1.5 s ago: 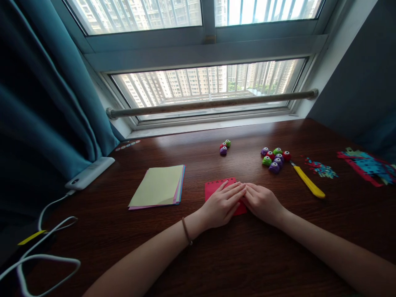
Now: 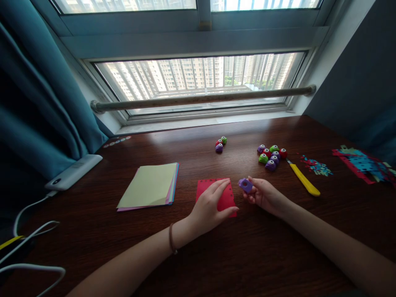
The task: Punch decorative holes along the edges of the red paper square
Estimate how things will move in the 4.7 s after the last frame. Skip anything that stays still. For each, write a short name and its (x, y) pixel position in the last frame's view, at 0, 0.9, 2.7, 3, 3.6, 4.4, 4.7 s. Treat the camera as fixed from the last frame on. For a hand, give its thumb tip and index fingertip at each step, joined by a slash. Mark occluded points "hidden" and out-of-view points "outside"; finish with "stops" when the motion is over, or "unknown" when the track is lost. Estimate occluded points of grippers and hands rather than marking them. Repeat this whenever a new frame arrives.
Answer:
purple craft punch: (245, 186) (224, 189) (221, 185) (221, 185) (220, 184) (213, 185) (212, 184)
yellow craft knife: (304, 179) (303, 175) (288, 180) (297, 181) (317, 185) stops
left hand: (237, 209)/(232, 182) (226, 193)/(222, 188) (223, 189)/(219, 181) (224, 190)/(220, 181) (222, 190)/(219, 180) (218, 189)/(216, 177) (219, 190)/(214, 176)
right hand: (247, 178)/(241, 185) (297, 173)/(306, 176) (291, 183)/(290, 182) unknown

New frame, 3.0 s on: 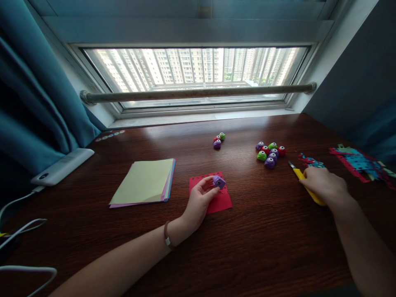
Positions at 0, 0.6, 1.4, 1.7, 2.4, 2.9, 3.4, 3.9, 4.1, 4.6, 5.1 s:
purple craft punch: (218, 182) (217, 182) (210, 182) (209, 181) (217, 184) (225, 193) (287, 157) (280, 158) (277, 156) (276, 155) (277, 152)
yellow craft knife: (295, 179) (317, 183) stops
purple craft punch: (270, 163) (270, 163) (270, 163) (270, 163) (270, 163) (270, 163) (270, 163) (270, 163) (270, 163) (266, 156) (263, 151)
left hand: (221, 187)/(217, 178) (220, 187)/(216, 177) (215, 186)/(213, 173) (216, 187)/(211, 173) (222, 191)/(215, 174) (226, 201)/(218, 175) (227, 206)/(229, 184) (228, 207)/(234, 189) stops

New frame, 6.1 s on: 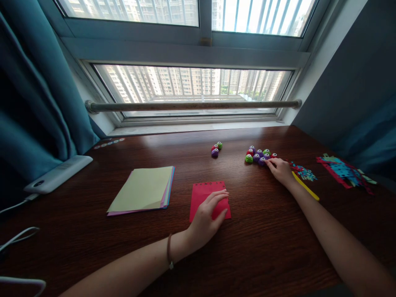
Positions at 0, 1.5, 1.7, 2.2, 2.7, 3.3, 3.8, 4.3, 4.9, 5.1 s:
red paper square: (210, 200) (210, 200) (210, 200) (210, 201) (213, 196) (213, 192) stops
purple craft punch: (215, 153) (215, 153) (215, 153) (225, 161) (236, 169) (239, 182) (234, 184) (231, 185) stops
left hand: (225, 210)/(230, 197) (225, 210)/(231, 198) (224, 210)/(231, 199) (216, 202)/(216, 184) (218, 203)/(215, 180) (220, 208)/(215, 180) stops
right hand: (266, 161)/(265, 164) (260, 164)/(256, 163) (250, 165)/(247, 164) (217, 155)/(210, 152) (233, 168)/(230, 165) (238, 180)/(235, 176) (233, 187)/(233, 182) (232, 191)/(231, 184) stops

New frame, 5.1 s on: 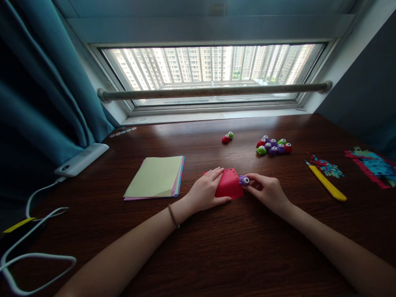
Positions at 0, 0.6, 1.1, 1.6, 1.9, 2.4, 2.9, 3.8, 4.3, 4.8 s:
purple craft punch: (244, 181) (243, 180) (240, 184) (240, 184) (240, 184) (244, 186) hidden hidden (241, 187) (253, 173)
right hand: (245, 185)/(244, 179) (243, 185)/(243, 180) (243, 188)/(239, 181) (242, 189)/(239, 182) (243, 190)/(239, 181) (243, 191)/(239, 180) (247, 192)/(245, 191) (247, 195)/(244, 194) (244, 188)/(241, 183) (252, 177)/(249, 171)

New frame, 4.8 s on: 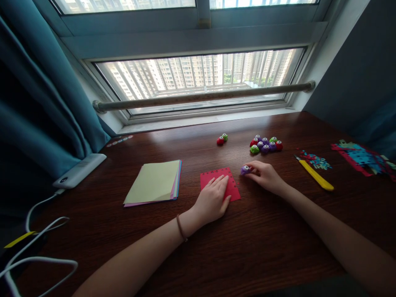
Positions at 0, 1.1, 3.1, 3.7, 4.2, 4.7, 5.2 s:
purple craft punch: (246, 171) (265, 155) stops
red craft punch: (220, 141) (220, 141) (220, 141) (224, 149) (228, 158) (242, 177) (241, 177)
left hand: (229, 197)/(230, 178) (235, 201)/(230, 178) (234, 201)/(230, 178) (234, 203)/(231, 182) (233, 203)/(230, 181) (233, 198)/(231, 182) (231, 193)/(229, 180)
right hand: (246, 175)/(243, 169) (262, 158)/(263, 151) (313, 137)/(305, 144) (220, 143)/(213, 139) (225, 155)/(222, 154) (243, 177)/(238, 173) (242, 184)/(236, 177)

